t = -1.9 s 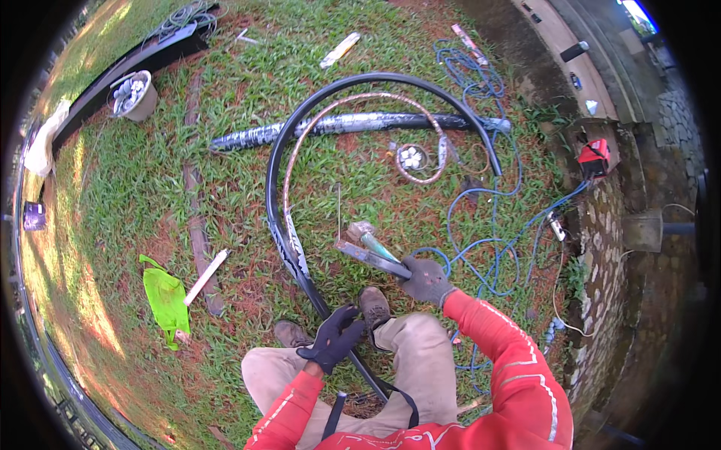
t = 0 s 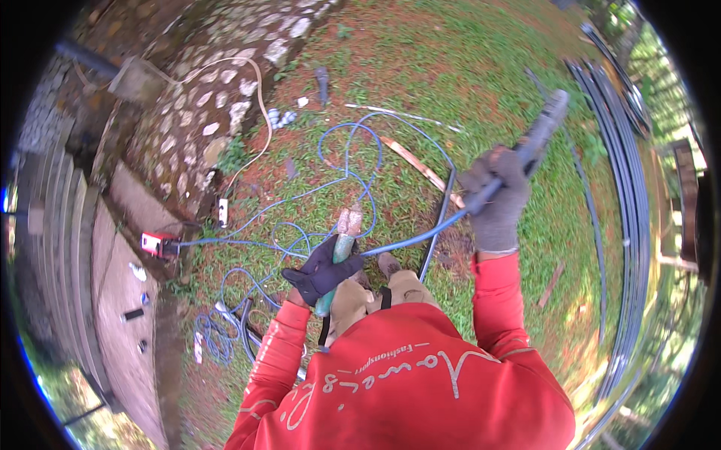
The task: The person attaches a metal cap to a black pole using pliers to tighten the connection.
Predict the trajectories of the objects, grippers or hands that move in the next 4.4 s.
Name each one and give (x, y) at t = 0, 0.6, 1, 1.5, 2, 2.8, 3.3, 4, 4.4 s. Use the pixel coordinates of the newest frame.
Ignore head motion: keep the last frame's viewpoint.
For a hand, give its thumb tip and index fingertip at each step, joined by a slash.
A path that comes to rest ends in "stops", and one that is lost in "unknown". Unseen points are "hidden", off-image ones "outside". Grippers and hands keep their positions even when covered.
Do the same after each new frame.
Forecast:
welding electrode holder with blue cable: (522, 154) (584, 372) (592, 313) (575, 237) (535, 223) (481, 191) (489, 198) hidden hidden
hammer with green handle: (341, 250) (335, 242) (395, 204) (421, 188) (380, 198) (417, 199) (421, 210) stops
left hand: (362, 261)/(358, 244) (349, 257)/(347, 246) (409, 214)/(403, 204) (439, 195)/(421, 183) (394, 203)/(380, 198) (426, 197)/(416, 197) (430, 208)/(421, 210) (347, 167)/(338, 162) (314, 160)/(298, 160)
right hand: (495, 154)/(497, 158) (587, 358)/(582, 359) (594, 294)/(589, 299) (569, 229)/(572, 235) (523, 216)/(525, 220) (479, 198)/(485, 197) (485, 207)/(494, 206) (467, 166)/(471, 163) (376, 104)/(375, 98)

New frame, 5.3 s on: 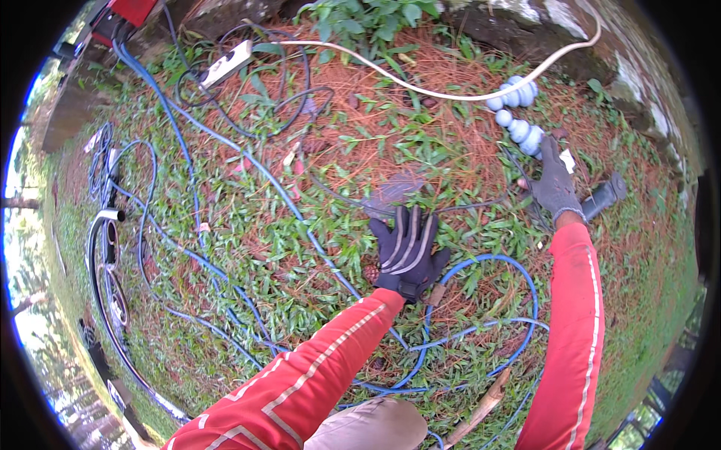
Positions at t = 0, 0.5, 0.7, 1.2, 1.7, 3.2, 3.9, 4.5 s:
silver tiered metal cap: (523, 134) (525, 148) (541, 150) (629, 289) outside outside outside outside
left hand: (445, 249)/(431, 211) (449, 253)/(432, 212) (454, 250)/(437, 209) (449, 244)/(432, 203) (548, 382)/(587, 342) outside outside outside
right hand: (530, 174)/(546, 133) (535, 162)/(546, 141) (555, 161)/(568, 145) (628, 313)/(641, 294) outside (236, 422)/(224, 418) (259, 409)/(246, 405) (251, 387)/(223, 375)

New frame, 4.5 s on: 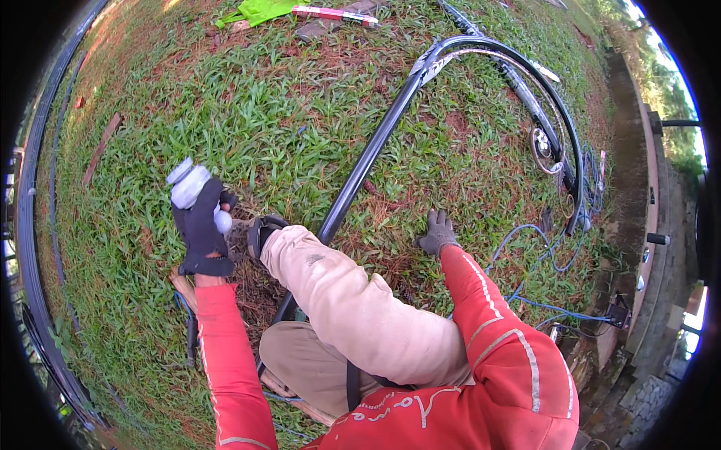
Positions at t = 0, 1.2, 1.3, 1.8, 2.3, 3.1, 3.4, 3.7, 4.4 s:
silver tiered metal cap: (196, 191) (274, 137) (265, 142) (187, 236) (186, 354) (235, 349) (241, 351) (237, 355) (202, 419)
pliers with black and orange handles: hidden hidden hidden (266, 260) (266, 260) (266, 260) (272, 260) (266, 271) (147, 375)
left hand: (211, 180)/(201, 167) (295, 135)/(279, 112) (287, 140)/(272, 120) (200, 225)/(182, 214) (186, 339)/(180, 340) (236, 339)/(230, 342) (239, 339)/(234, 344) (237, 344)/(232, 346) (210, 416)/(193, 427)
right hand: (416, 236)/(436, 206) (427, 238)/(421, 208) (427, 237)/(420, 208) (425, 238)/(426, 208) (422, 215)/(422, 190) (227, 201)/(220, 200) (259, 243)/(255, 245) (266, 247)/(257, 249) (144, 339)/(139, 337)

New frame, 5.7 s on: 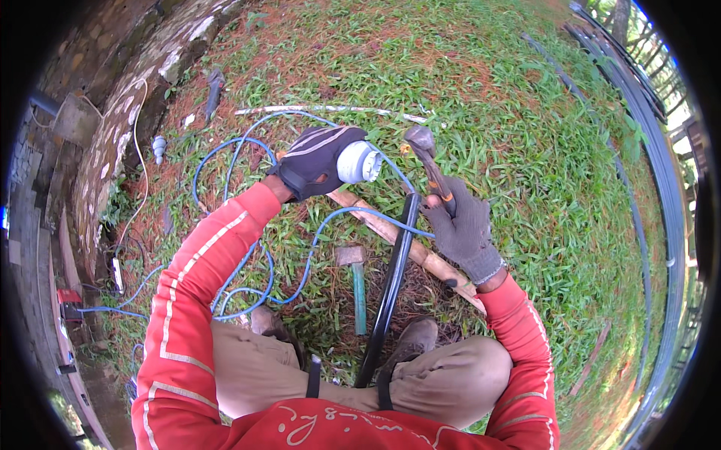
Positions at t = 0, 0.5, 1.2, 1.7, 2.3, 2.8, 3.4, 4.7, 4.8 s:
silver tiered metal cap: (358, 163) (336, 175) (422, 120) (375, 155) (370, 155) (392, 157) (394, 165) (404, 167) (403, 167)
pliers with black and orange handles: (434, 178) (396, 193) (460, 99) (383, 155) (355, 174) (378, 177) (375, 182) (392, 176) (387, 177)
left hand: (354, 175)/(364, 134) (334, 185)/(343, 149) (416, 144)/(381, 99) (355, 134)/(374, 131) (352, 136)/(372, 132) (365, 141)/(391, 136) (378, 146)/(392, 145) (387, 146)/(401, 146) (386, 146)/(400, 146)
right hand: (428, 198)/(432, 182) (410, 217)/(410, 201) (412, 137)/(443, 114) (393, 200)/(414, 204) (379, 208)/(389, 191) (398, 212)/(408, 199) (403, 210)/(411, 196) stops

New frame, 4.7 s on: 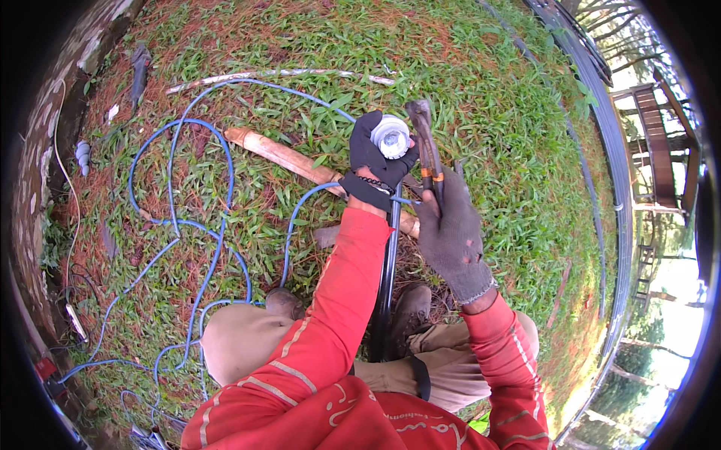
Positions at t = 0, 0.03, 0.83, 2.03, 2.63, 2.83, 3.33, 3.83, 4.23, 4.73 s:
silver tiered metal cap: (390, 137) (391, 138) (391, 141) (387, 145) (381, 144) (387, 146) (387, 143) (385, 146) (389, 147) (378, 146)
pliers with black and orange handles: (429, 160) (423, 161) (425, 169) (420, 167) (415, 177) (437, 165) (439, 165) (443, 158) (438, 164) (433, 165)
left hand: (370, 115)/(385, 115) (369, 115)/(384, 114) (373, 121)/(387, 122) (367, 121)/(383, 124) (358, 125)/(377, 125) (356, 124)/(377, 126) (358, 129)/(384, 123) (363, 122)/(382, 121) (363, 124)/(381, 125) (351, 128)/(373, 126)

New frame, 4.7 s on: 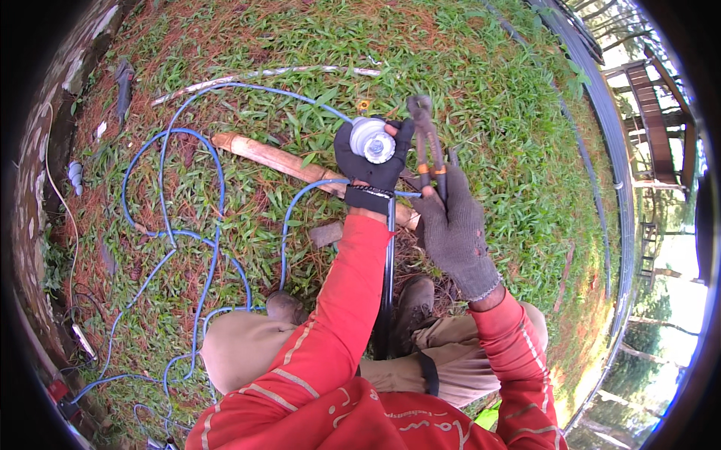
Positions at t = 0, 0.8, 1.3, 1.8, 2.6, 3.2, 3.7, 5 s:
silver tiered metal cap: (372, 139) (394, 132) (388, 142) (383, 142) (382, 141) (387, 138) (388, 138) (402, 136)
left hand: (343, 123)/(365, 120) (363, 115)/(391, 105) (364, 114)/(382, 119) (364, 115)/(380, 115) (347, 120)/(377, 114) (359, 115)/(382, 118) (358, 118)/(380, 117) (377, 119)/(401, 111)
right hand: (422, 193)/(431, 176) (440, 191)/(442, 178) (432, 189)/(434, 170) (431, 193)/(434, 177) (429, 194)/(434, 187) (429, 195)/(434, 183) (430, 192)/(431, 175) (438, 189)/(443, 184)

